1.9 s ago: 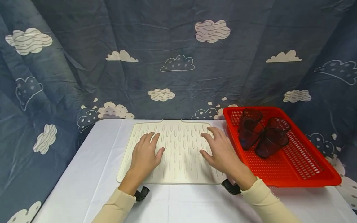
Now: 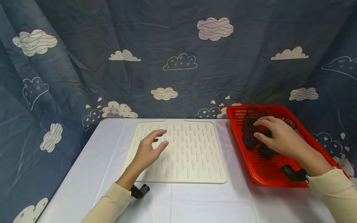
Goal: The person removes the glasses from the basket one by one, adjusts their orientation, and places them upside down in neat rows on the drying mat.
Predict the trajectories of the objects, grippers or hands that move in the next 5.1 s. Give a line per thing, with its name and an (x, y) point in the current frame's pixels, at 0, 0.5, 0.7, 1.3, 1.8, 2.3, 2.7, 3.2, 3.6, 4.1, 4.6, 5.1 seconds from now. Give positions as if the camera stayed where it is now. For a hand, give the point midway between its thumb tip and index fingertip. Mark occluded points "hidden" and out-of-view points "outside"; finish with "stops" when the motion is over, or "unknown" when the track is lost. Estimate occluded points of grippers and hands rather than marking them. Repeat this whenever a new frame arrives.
smoky blue drinking glass: (270, 147) (270, 147) (270, 147) (270, 147) (269, 142) (271, 142) (270, 143) (275, 144) (286, 137) (302, 128) (296, 123) (260, 122)
left hand: (173, 137) (181, 132) (186, 130) (202, 128) (208, 131) (215, 135) (216, 137) (219, 139) (222, 140) (218, 143) (215, 144) (202, 144)
right hand: (258, 131) (269, 126) (273, 125) (280, 128) (279, 131) (278, 135) (277, 137) (281, 138) (295, 132) (316, 118) (310, 110) (278, 108)

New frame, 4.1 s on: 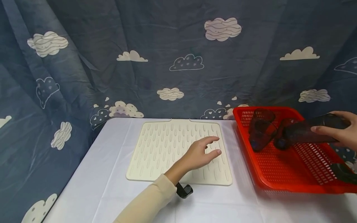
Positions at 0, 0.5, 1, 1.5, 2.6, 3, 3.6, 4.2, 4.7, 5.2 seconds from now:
smoky blue drinking glass: (313, 131) (307, 124) (275, 121) (239, 125) (203, 137) (195, 140) (181, 148) (176, 150) stops
left hand: (224, 144) (222, 145) (208, 145) (194, 143) (176, 145) (173, 146) (173, 149) (170, 150) (167, 148) (169, 144)
right hand: (328, 120) (322, 112) (287, 110) (250, 117) (215, 130) (206, 134) (193, 142) (190, 144) (191, 147) (192, 151)

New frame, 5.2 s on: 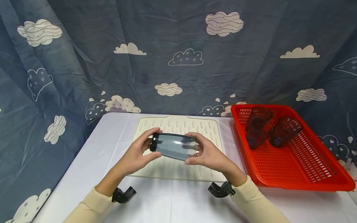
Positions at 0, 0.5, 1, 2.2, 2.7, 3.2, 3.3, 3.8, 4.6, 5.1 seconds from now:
smoky blue drinking glass: (174, 146) (174, 144) (177, 142) (156, 126) (147, 115) (144, 114) (144, 114) (145, 118) (145, 120) (147, 120)
left hand: (167, 141) (169, 137) (174, 136) (163, 120) (154, 108) (152, 107) (151, 108) (153, 109) (152, 112) (154, 113)
right hand: (189, 148) (188, 147) (188, 147) (203, 154) (204, 159) stops

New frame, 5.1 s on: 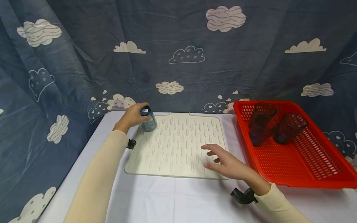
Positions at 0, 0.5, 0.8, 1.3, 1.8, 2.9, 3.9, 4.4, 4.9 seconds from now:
left hand: (156, 112) (156, 112) (156, 111) (156, 110) (156, 109) (166, 133) (167, 139) (172, 140) (179, 135)
right hand: (207, 156) (206, 157) (204, 157) (205, 159) (206, 160) (217, 158) (252, 146) (266, 131) (273, 126)

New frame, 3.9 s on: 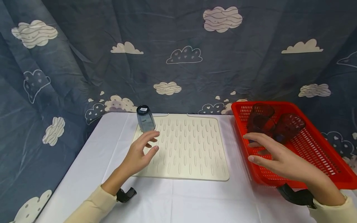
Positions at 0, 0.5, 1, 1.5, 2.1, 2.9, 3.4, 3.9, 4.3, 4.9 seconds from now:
smoky blue drinking glass: (288, 128) (288, 128) (288, 128) (288, 128) (282, 130) (282, 129) (283, 131) (285, 133) (288, 129) (298, 119)
left hand: (165, 140) (169, 141) (176, 136) (200, 132) (227, 140) (237, 148) (235, 149) (236, 151) (236, 153) (228, 153)
right hand: (249, 147) (264, 131) (270, 126) (282, 119) (285, 118) (286, 119) unknown

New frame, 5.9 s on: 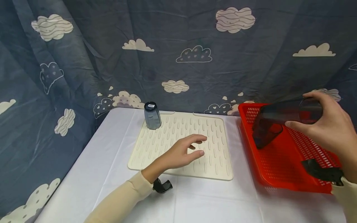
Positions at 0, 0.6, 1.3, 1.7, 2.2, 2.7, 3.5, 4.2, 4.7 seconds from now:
smoky blue drinking glass: (291, 113) (263, 118) (241, 130) (225, 135) (206, 140) (196, 144) (194, 147) (193, 145) (190, 135)
left hand: (210, 145) (196, 145) (190, 142) (191, 142) (192, 139) (189, 141) (186, 141) (187, 137) (191, 127)
right hand: (300, 110) (272, 118) (248, 131) (233, 136) (214, 140) (207, 143) (207, 150) (206, 150) (209, 148)

